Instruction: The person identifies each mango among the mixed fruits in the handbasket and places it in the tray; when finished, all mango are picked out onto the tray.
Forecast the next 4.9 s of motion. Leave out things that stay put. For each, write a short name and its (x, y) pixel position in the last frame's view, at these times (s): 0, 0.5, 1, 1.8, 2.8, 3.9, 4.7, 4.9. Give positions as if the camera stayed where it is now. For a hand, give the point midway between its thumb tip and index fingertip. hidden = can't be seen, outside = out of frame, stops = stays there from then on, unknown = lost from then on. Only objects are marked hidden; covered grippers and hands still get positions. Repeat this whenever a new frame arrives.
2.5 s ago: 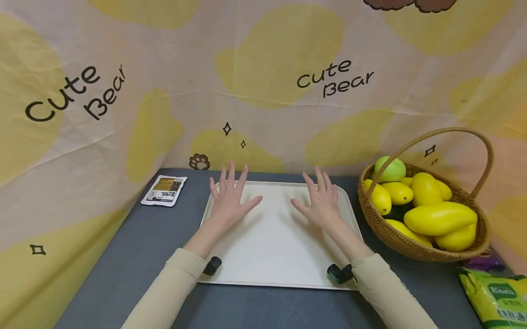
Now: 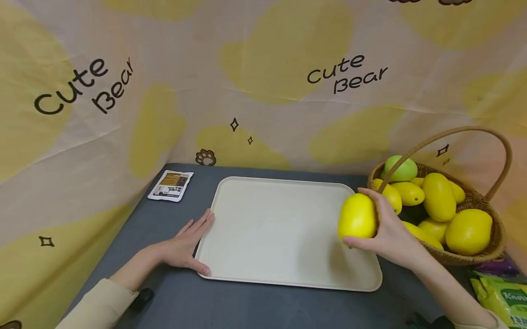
yellow mango: (358, 218) (277, 221) (253, 202) (238, 193) stops
right hand: (350, 213) (273, 215) (248, 197) (233, 189) (237, 185) (296, 203) (421, 189) (427, 185)

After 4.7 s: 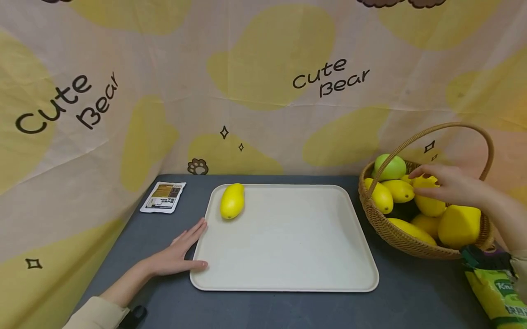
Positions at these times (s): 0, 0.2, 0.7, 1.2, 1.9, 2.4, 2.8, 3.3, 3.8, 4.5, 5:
yellow mango: (428, 196) (429, 192) (428, 192) (429, 192) (442, 180) (403, 206) (343, 216) (299, 213) (277, 205) (264, 200) (263, 200)
right hand: (409, 186) (416, 182) (422, 187) (420, 184) (436, 166) (401, 192) (337, 203) (292, 202) (271, 196) (258, 190) (257, 190)

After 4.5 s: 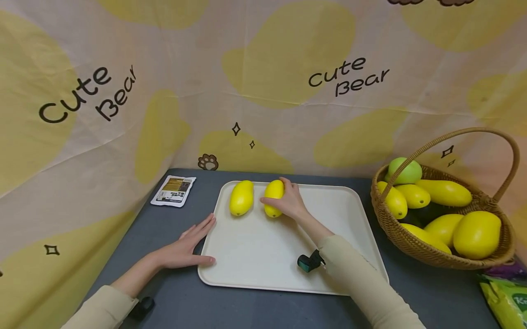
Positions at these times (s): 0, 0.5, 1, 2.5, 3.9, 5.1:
right hand: (268, 188) (268, 188) (268, 188) (271, 191) (305, 196) (385, 202)

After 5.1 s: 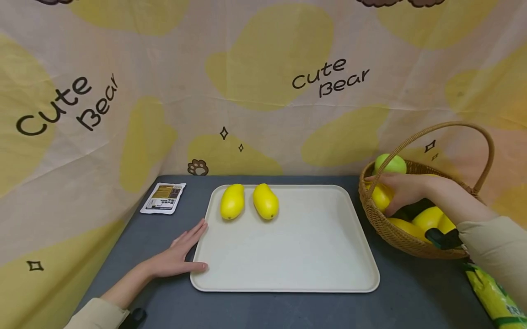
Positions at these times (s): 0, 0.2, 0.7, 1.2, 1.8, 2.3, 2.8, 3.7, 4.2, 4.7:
yellow mango: (379, 196) (378, 196) (382, 194) (408, 195) (391, 207) (327, 212) (306, 207) (295, 202) stops
right hand: (372, 198) (371, 199) (378, 197) (403, 194) (401, 208) (332, 212) (308, 206) (296, 203) stops

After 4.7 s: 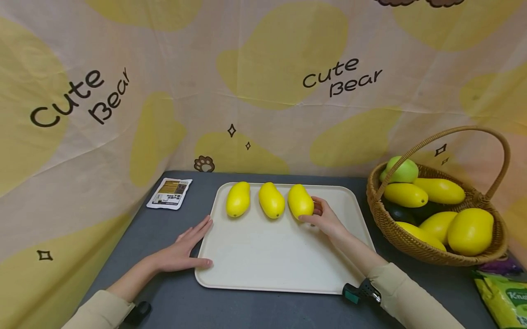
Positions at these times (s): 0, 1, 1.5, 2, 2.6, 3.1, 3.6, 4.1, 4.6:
yellow mango: (407, 195) (407, 195) (407, 195) (408, 195) (408, 195) (426, 202) (426, 207) (370, 214) (338, 207)
right hand: (303, 207) (328, 206) (384, 204) (411, 184) (404, 192) (426, 194) (428, 206) (372, 218) (342, 205)

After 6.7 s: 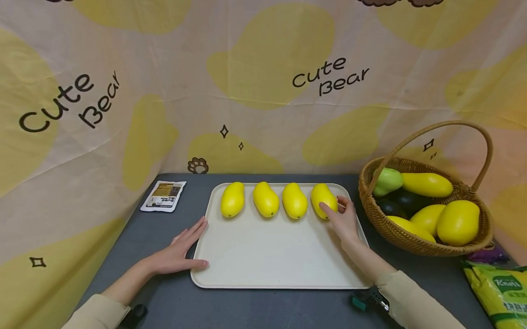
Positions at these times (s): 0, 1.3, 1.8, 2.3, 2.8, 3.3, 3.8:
yellow mango: (458, 222) (458, 222) (457, 222) (453, 221) (416, 202) (338, 233) (297, 247)
right hand: (328, 200) (374, 216) (446, 210) (448, 219) (410, 199) (332, 230) (291, 245)

